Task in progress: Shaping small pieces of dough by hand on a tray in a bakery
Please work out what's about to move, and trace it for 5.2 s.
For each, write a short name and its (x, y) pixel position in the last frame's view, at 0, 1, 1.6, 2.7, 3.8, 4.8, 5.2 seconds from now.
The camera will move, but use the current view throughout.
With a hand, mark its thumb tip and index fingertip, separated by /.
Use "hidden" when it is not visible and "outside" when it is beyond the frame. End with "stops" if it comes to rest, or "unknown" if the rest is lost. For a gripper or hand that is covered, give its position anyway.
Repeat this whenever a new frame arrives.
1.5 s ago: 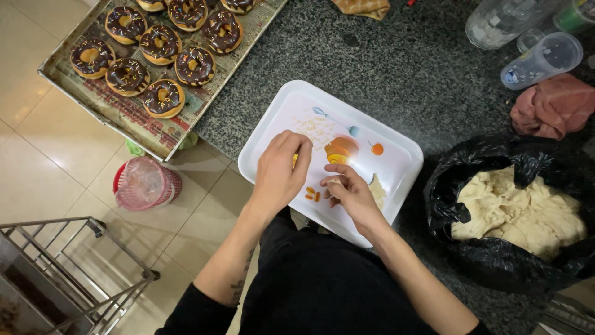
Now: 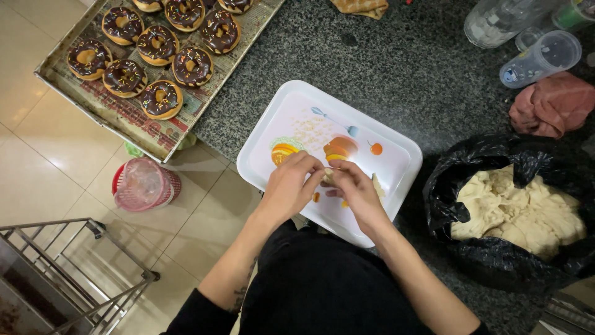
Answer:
small lump of pale dough: (328, 175) (339, 178) (327, 179) (330, 186) (342, 192) (342, 201) (341, 198)
left hand: (323, 173)/(322, 172) (302, 145)/(304, 143) (318, 161)/(326, 160) (302, 139)/(303, 149) (284, 144)/(283, 127) (299, 160)/(301, 168) (288, 148)/(286, 166)
right hand: (334, 174)/(330, 163) (338, 170)/(328, 175) (327, 163)/(320, 169) (330, 164)/(326, 175) (340, 167)/(338, 180) (336, 173)/(336, 189) (335, 171)/(333, 184)

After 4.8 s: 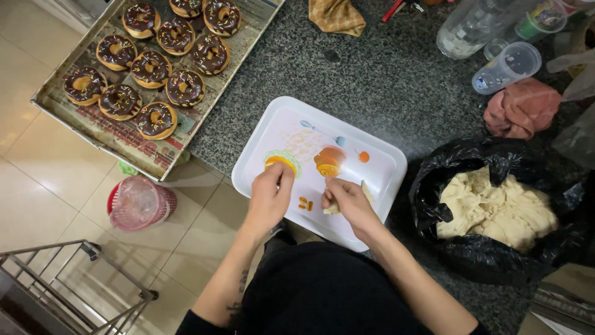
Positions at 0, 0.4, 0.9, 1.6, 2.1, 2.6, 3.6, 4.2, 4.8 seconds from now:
left hand: (289, 171)/(291, 178) (278, 161)/(277, 177) (270, 140)/(266, 159) (319, 186)/(321, 184) (294, 169)/(295, 170) (270, 140)/(275, 148) (321, 185)/(326, 181) (295, 167)/(294, 170) (273, 153)/(273, 138)
right hand: (325, 181)/(325, 197) (324, 180)/(322, 192) (327, 177)/(325, 193) (322, 183)/(321, 190) (327, 176)/(327, 190) (332, 172)/(333, 191) (326, 182)/(326, 190) (328, 178)/(330, 191) (331, 173)/(335, 191)

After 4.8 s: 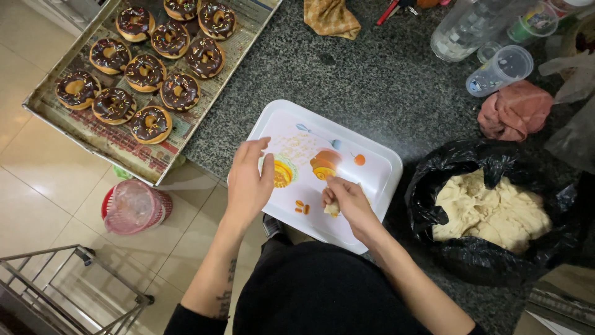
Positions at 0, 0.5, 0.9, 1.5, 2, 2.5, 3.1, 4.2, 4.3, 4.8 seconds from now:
small lump of pale dough: (332, 207) (330, 206) (329, 210) (329, 209) (329, 209) (330, 208) (332, 206) (331, 211) (329, 211) (321, 200)
left hand: (269, 158)/(269, 143) (318, 189)/(323, 183) (300, 172)/(300, 177) (271, 148)/(266, 170) (300, 183)/(304, 168) (316, 190)/(320, 189) (290, 164)/(290, 168) (317, 191)/(319, 189) (313, 186)/(313, 187) (274, 155)/(277, 164)
right hand: (328, 178)/(331, 195) (321, 184)/(320, 191) (321, 188)/(320, 198) (323, 182)/(326, 198) (320, 187)/(321, 195) (322, 187)/(320, 193) (326, 180)/(324, 189) (322, 188)/(317, 196) (320, 189)/(312, 195) (315, 198)/(311, 188)

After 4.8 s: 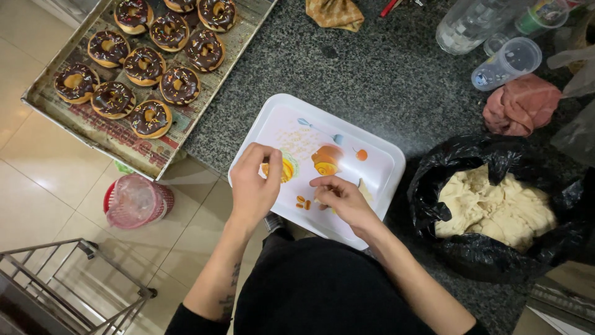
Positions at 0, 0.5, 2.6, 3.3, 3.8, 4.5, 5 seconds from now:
small lump of pale dough: (323, 196) (323, 200) (293, 147) (293, 147) (292, 150) (305, 163) (315, 174)
left hand: (275, 151)/(278, 161) (283, 163)/(290, 152) (289, 150)/(289, 144) (289, 149)/(290, 144) (289, 151)/(289, 145) (303, 168)/(302, 159) (314, 182)/(316, 179)

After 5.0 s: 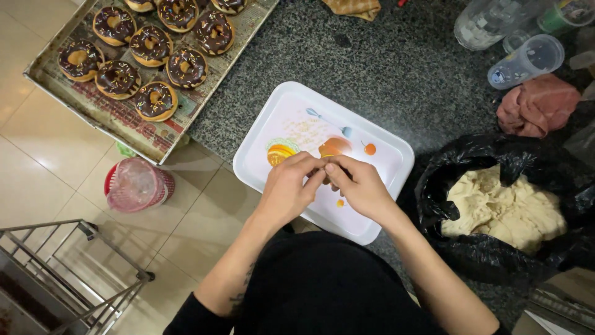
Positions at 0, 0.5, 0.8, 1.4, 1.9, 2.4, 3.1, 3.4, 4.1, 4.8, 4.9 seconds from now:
small lump of pale dough: (326, 165) (335, 193) (335, 190) (346, 199) (345, 197) (344, 199) (348, 186) (386, 166) (388, 173) (369, 182) (364, 185)
left hand: (326, 172)/(328, 169) (295, 152)/(298, 147) (312, 168)/(310, 162) (332, 185)/(338, 177) (333, 188)/(336, 179) (327, 180)/(333, 176) (331, 170)/(332, 169) (300, 136)/(296, 148) (304, 144)/(303, 145) (297, 159)/(304, 146) (305, 162)/(311, 152)
right hand: (330, 165)/(323, 162) (334, 186)/(323, 174) (332, 181)/(323, 185) (335, 179)/(328, 189) (336, 177)/(328, 186) (334, 177)/(329, 188) (336, 171)/(334, 179) (391, 135)/(384, 156) (391, 142)/(385, 160) (367, 156)/(362, 171) (357, 162)/(354, 174)

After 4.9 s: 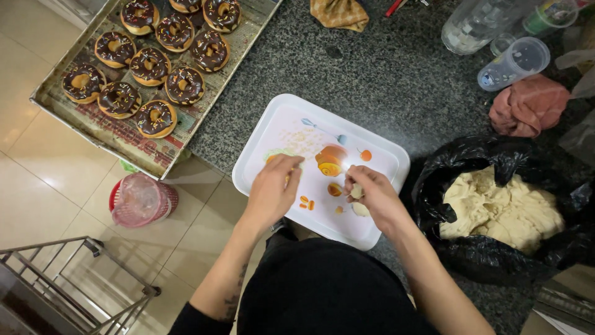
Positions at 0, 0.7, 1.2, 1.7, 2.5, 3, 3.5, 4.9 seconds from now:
small lump of pale dough: (357, 191) (337, 203) stops
left hand: (297, 171)/(303, 160) (322, 186)/(323, 186) (293, 168)/(289, 175) (294, 164)/(292, 173) (328, 196)/(329, 185) (323, 190)/(323, 188) (298, 169)/(294, 175) (328, 193)/(330, 182)
right hand: (349, 169)/(347, 180) (324, 184)/(320, 193) (333, 173)/(334, 192) (333, 172)/(337, 197) (326, 183)/(324, 192) (324, 183)/(324, 195) (332, 173)/(333, 191) (326, 183)/(326, 194)

